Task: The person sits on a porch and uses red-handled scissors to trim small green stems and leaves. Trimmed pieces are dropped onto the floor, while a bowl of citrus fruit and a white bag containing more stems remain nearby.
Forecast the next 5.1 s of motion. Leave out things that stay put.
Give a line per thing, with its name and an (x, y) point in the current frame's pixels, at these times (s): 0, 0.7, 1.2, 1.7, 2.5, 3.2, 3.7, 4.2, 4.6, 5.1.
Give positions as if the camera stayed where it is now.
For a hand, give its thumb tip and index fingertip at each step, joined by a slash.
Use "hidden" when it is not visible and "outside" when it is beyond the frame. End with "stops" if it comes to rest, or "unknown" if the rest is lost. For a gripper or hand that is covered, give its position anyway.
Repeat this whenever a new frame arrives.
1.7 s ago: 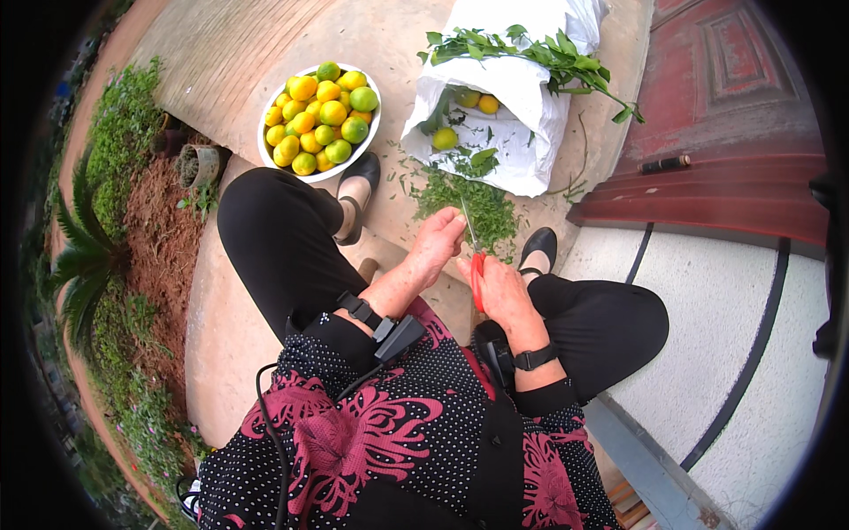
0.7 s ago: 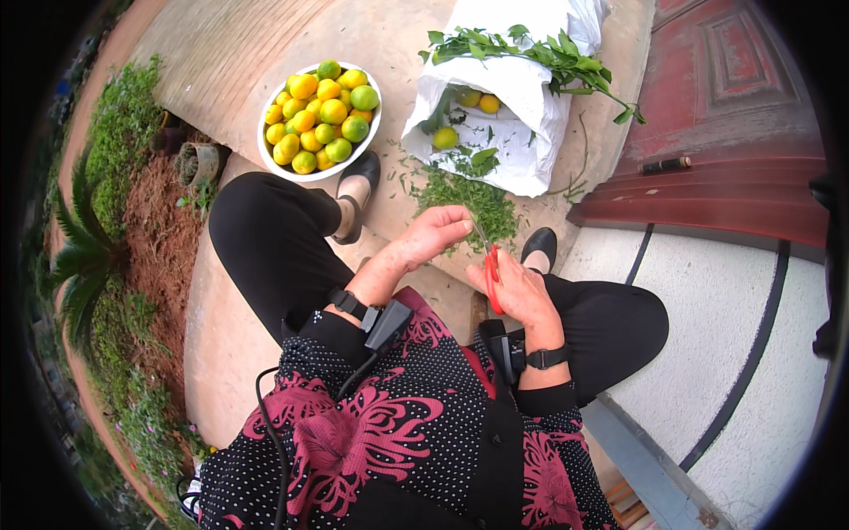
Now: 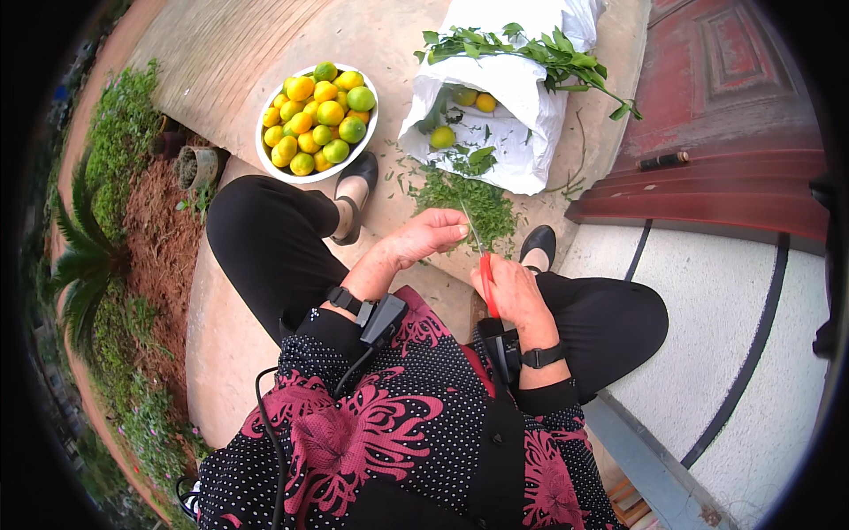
red-handled scissors: (484, 260) (482, 256) (488, 258) (485, 257) (472, 255) stops
small green stem piece: (471, 227) (467, 222) (475, 233) (467, 225) (458, 229) (455, 235) (454, 224) (457, 231) stops
left hand: (469, 230)/(462, 241) (464, 226)/(464, 236) (471, 234)/(472, 241) (465, 230)/(471, 228) (453, 229)/(456, 231) (454, 233)/(450, 241) (452, 220)/(455, 221) (454, 230)/(456, 226) (453, 229)/(456, 228) (454, 231)/(449, 237)

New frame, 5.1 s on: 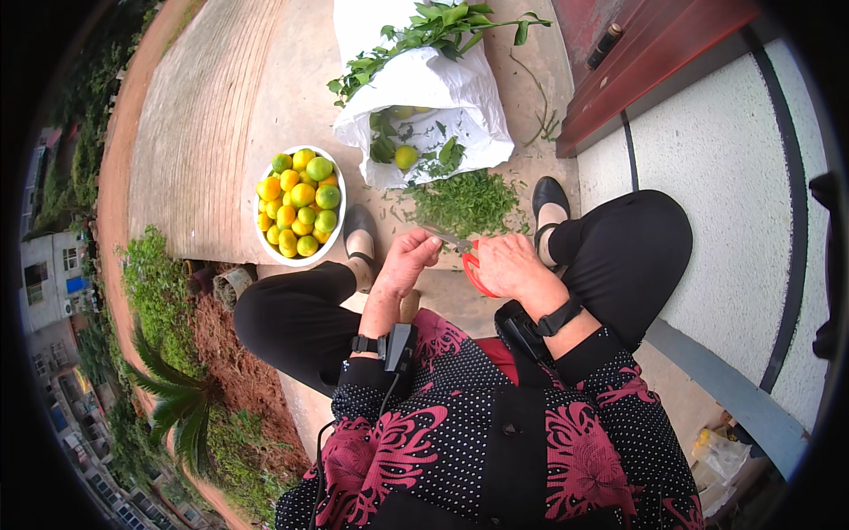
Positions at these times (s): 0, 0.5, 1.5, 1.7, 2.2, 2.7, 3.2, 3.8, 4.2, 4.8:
small green stem piece: (442, 240) (444, 240) (421, 218) (421, 219) (429, 218) (430, 220) (421, 217) (425, 218) stops
left hand: (439, 239)/(438, 246) (442, 240)/(441, 248) (419, 221)/(426, 216) (419, 221)/(425, 215) (429, 222)/(436, 219) (430, 223)/(435, 223) (423, 220)/(428, 217) (426, 219)/(431, 219) (431, 220)/(435, 221) (429, 219)/(435, 227)
right hand: (475, 265)/(487, 254) (481, 264)/(490, 263) (456, 269)/(469, 262) (455, 273)/(469, 258) (458, 268)/(471, 255) (458, 265)/(469, 261) (439, 265)/(466, 258) (441, 263)/(470, 259) (445, 259)/(468, 261) (441, 257)/(464, 262)

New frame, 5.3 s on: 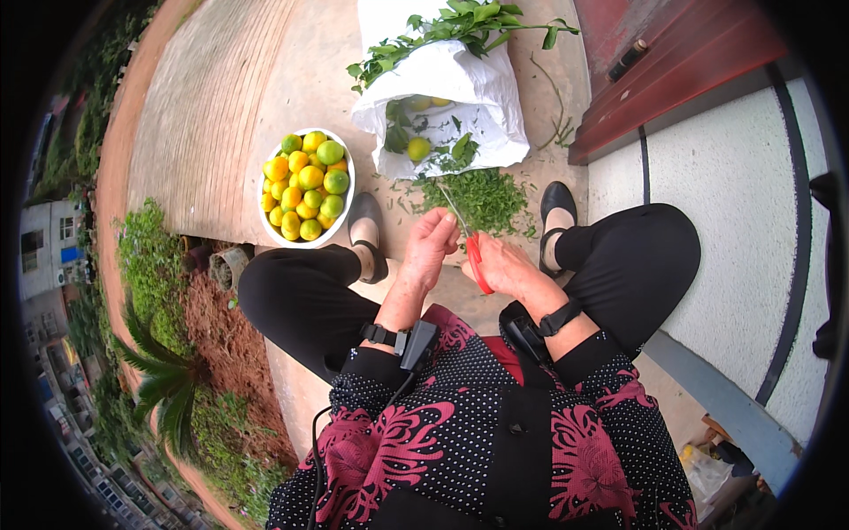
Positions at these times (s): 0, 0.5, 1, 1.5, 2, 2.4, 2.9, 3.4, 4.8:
small green stem piece: (450, 212) (450, 214) (443, 212) (429, 209) (442, 213) stops
left hand: (453, 214)/(455, 223) (453, 219)/(455, 227) (446, 214)/(450, 218) (432, 209)/(439, 216) (443, 214)/(450, 224) (446, 215)/(451, 225) (441, 212)/(446, 219) stops
right hand: (463, 254)/(480, 257) (471, 249)/(483, 260) (470, 256)/(483, 253) (465, 258)/(484, 250) (464, 255)/(482, 250) (466, 253)/(480, 254) (469, 255)/(482, 252) (471, 256)/(481, 255) (446, 259)/(478, 254)

